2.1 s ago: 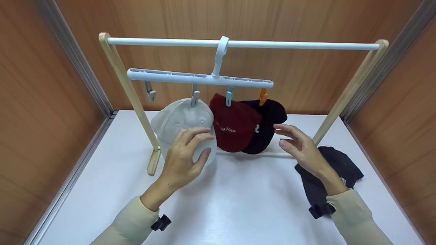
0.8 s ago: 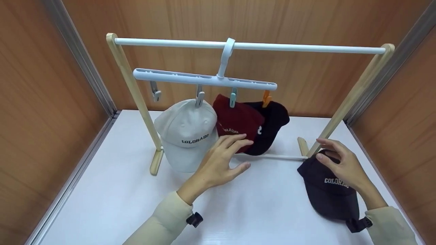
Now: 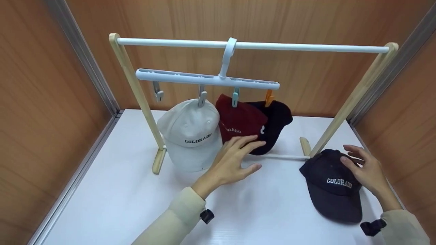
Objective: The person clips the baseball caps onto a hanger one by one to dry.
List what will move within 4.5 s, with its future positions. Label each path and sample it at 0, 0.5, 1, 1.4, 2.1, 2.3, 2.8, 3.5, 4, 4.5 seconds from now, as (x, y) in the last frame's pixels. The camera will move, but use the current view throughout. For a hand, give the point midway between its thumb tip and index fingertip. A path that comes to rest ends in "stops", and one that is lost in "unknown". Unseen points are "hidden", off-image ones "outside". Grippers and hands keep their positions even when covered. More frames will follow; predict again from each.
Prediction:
dark navy COLORADO baseball cap: (334, 184) (334, 184) (334, 184) (335, 185) (330, 189) (328, 189) (324, 189) (307, 187) (294, 187) (280, 188)
left hand: (260, 155) (268, 156) (269, 159) (273, 160) (274, 161) (276, 161) (278, 162) (277, 160) (278, 158) (270, 156)
right hand: (340, 153) (344, 151) (344, 151) (347, 155) (343, 158) (341, 157) (336, 154) (316, 153) (303, 155) (289, 155)

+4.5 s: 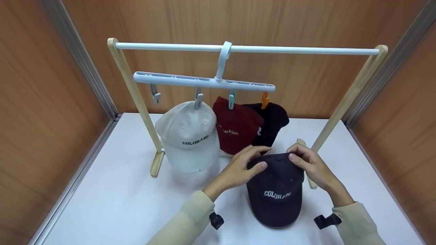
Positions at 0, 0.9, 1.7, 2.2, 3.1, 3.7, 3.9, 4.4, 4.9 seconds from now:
dark navy COLORADO baseball cap: (275, 189) (260, 189) (249, 186) (238, 186) (215, 189) (200, 186) (195, 184) (184, 177) (178, 175)
left hand: (266, 157) (256, 159) (244, 158) (235, 159) (210, 159) (195, 156) (189, 154) (176, 148) (167, 141)
right hand: (285, 157) (272, 158) (262, 157) (254, 158) (231, 161) (216, 159) (210, 157) (196, 151) (187, 145)

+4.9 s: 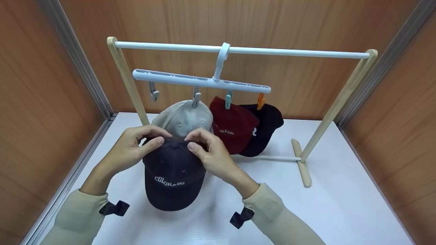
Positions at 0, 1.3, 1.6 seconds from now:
dark navy COLORADO baseball cap: (174, 173) (170, 159) (170, 155)
left hand: (164, 139) (159, 88) (157, 87)
right hand: (184, 143) (175, 126) (176, 122)

